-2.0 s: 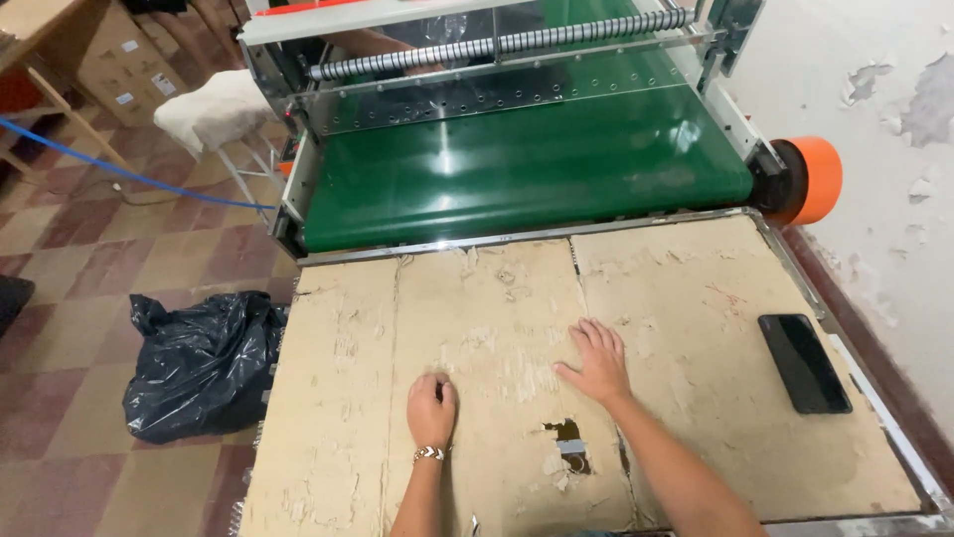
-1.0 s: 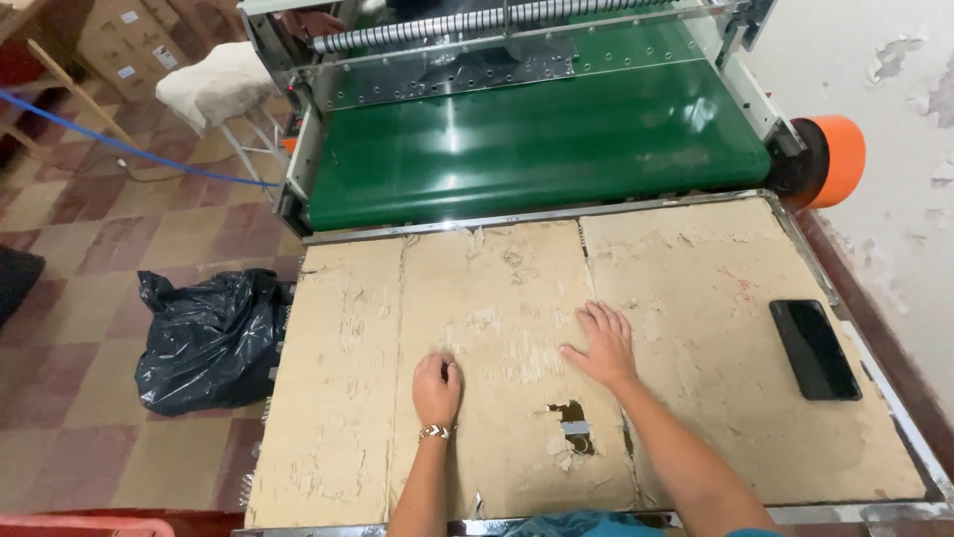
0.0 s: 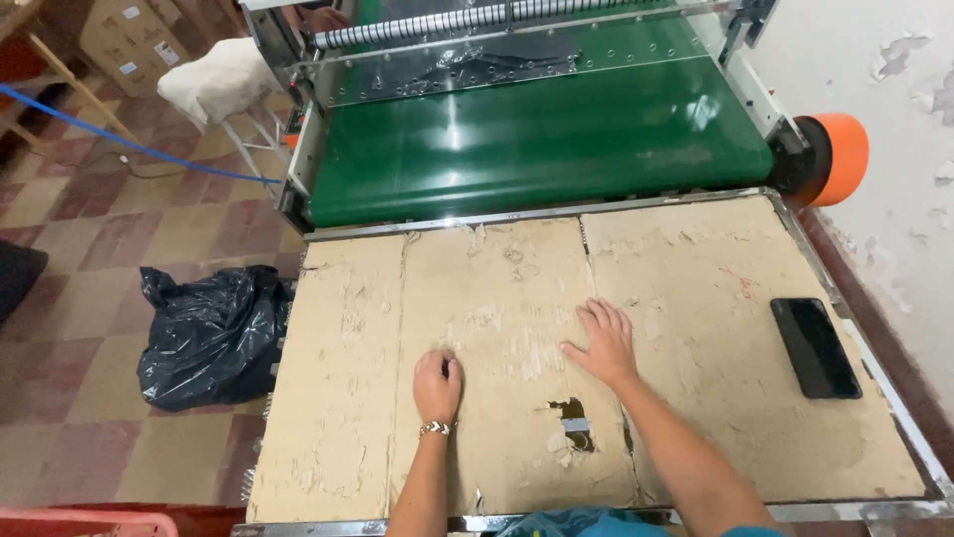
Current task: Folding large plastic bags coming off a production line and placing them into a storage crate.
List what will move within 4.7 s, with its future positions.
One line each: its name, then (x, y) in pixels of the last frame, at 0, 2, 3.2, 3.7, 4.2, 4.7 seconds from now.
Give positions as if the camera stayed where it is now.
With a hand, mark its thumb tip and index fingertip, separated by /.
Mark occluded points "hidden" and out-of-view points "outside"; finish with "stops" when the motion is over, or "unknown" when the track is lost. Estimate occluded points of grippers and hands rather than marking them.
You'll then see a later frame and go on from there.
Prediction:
left hand: (454, 361)/(452, 363) (456, 362)/(450, 362) (274, 387)/(333, 380) (351, 335)/(379, 351) (457, 350)/(446, 375) (461, 351)/(443, 376)
right hand: (560, 345)/(578, 310) (555, 342)/(557, 304) (607, 333)/(623, 305) (598, 343)/(615, 307) stops

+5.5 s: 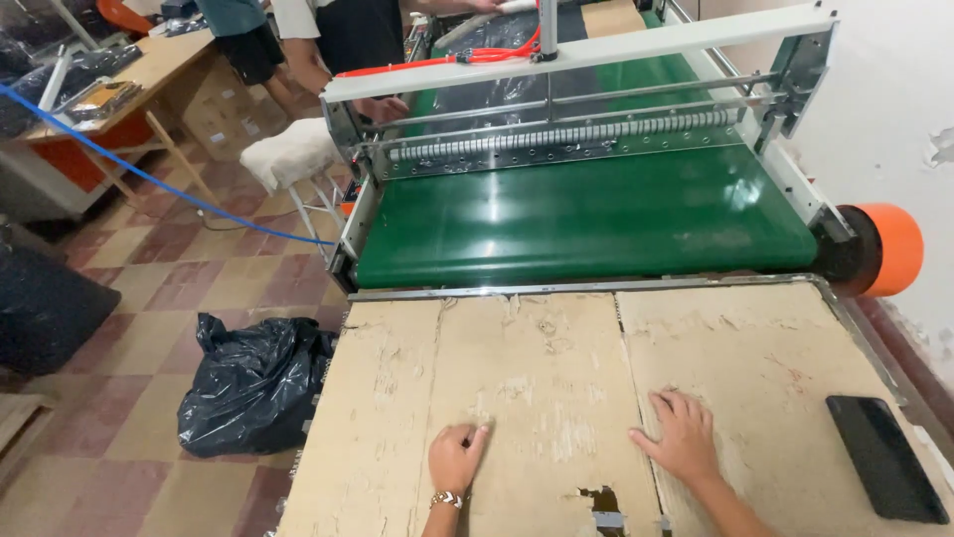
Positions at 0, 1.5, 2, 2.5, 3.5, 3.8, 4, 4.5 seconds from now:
stack of large black plastic bags: (514, 112) (510, 244) (496, 324) (470, 471) (511, 334) (508, 378) (506, 392) (520, 411)
left hand: (487, 425)/(468, 452) (452, 312)/(455, 320) unknown
right hand: (630, 430)/(651, 395) (653, 408)/(658, 388) (707, 530)/(720, 474) outside (681, 417)/(694, 424) (706, 504)/(702, 499) (696, 482)/(689, 491) (695, 494)/(721, 495)

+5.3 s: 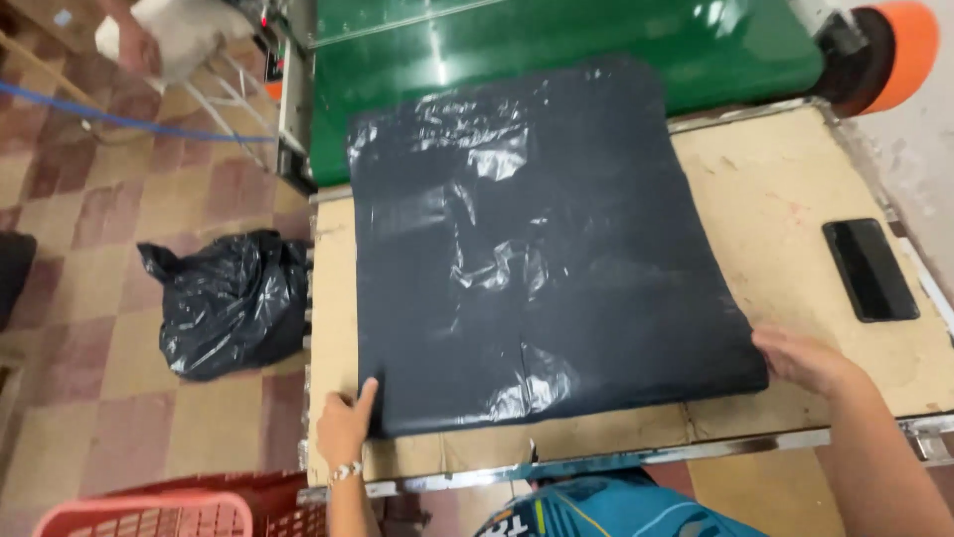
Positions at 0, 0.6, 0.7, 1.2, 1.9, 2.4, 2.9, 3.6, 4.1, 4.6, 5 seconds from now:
stack of large black plastic bags: (537, 254) (533, 266) (531, 268) (532, 282) (538, 278) (538, 256) (536, 265) (543, 316) (542, 322) (545, 283) (549, 348)
left hand: (372, 382)/(354, 408) (386, 414)/(364, 421) (369, 412)/(363, 422) (357, 440)/(352, 430) (461, 335)/(427, 299) (517, 239)/(509, 203) (495, 209)/(495, 197) (351, 241)/(340, 251) (431, 237)/(417, 214) (358, 220)/(353, 219) (382, 427)/(383, 422)
right hand: (750, 333)/(745, 343) (727, 364)/(728, 345) (727, 352)/(736, 341) (752, 369)/(763, 385) (608, 311)/(639, 280) (543, 226)/(558, 185) (648, 134)/(663, 112) (733, 230)/(689, 226) (599, 225)/(602, 188) (699, 153)/(685, 142) (755, 374)/(749, 376)

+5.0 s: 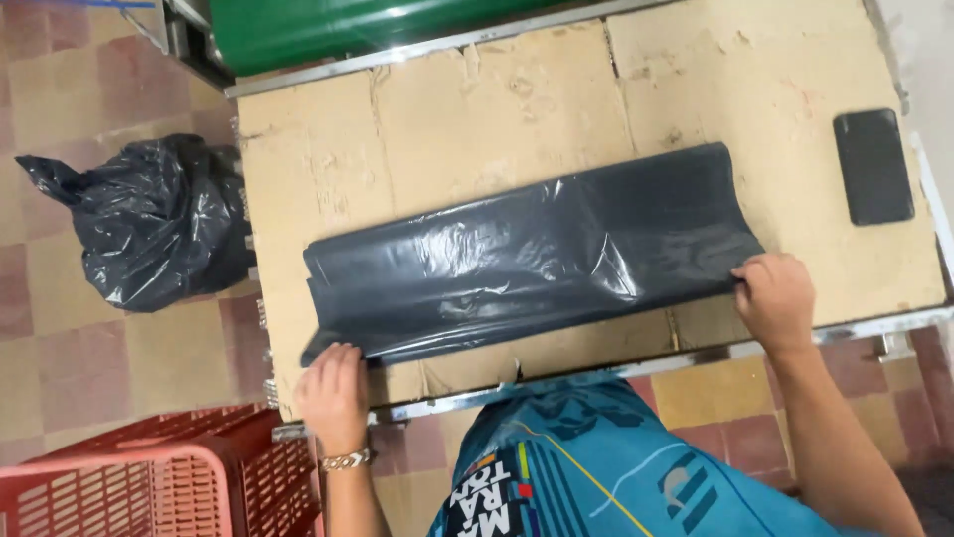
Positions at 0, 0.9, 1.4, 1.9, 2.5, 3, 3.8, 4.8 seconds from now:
stack of large black plastic bags: (534, 257) (532, 257) (537, 260) (540, 267) (611, 267) (628, 270) (653, 311) outside
left hand: (352, 353)/(352, 347) (405, 325)/(368, 289) (451, 260)/(417, 213) (439, 364)/(439, 369) (499, 225)/(497, 228) (532, 248)/(519, 245) (641, 345)/(610, 332) outside
right hand: (746, 272)/(740, 274) (634, 277)/(666, 231) (590, 209)/(609, 164) (468, 369)/(465, 311) (633, 336)/(601, 335) (618, 355)/(607, 365) (710, 243)/(714, 219) outside

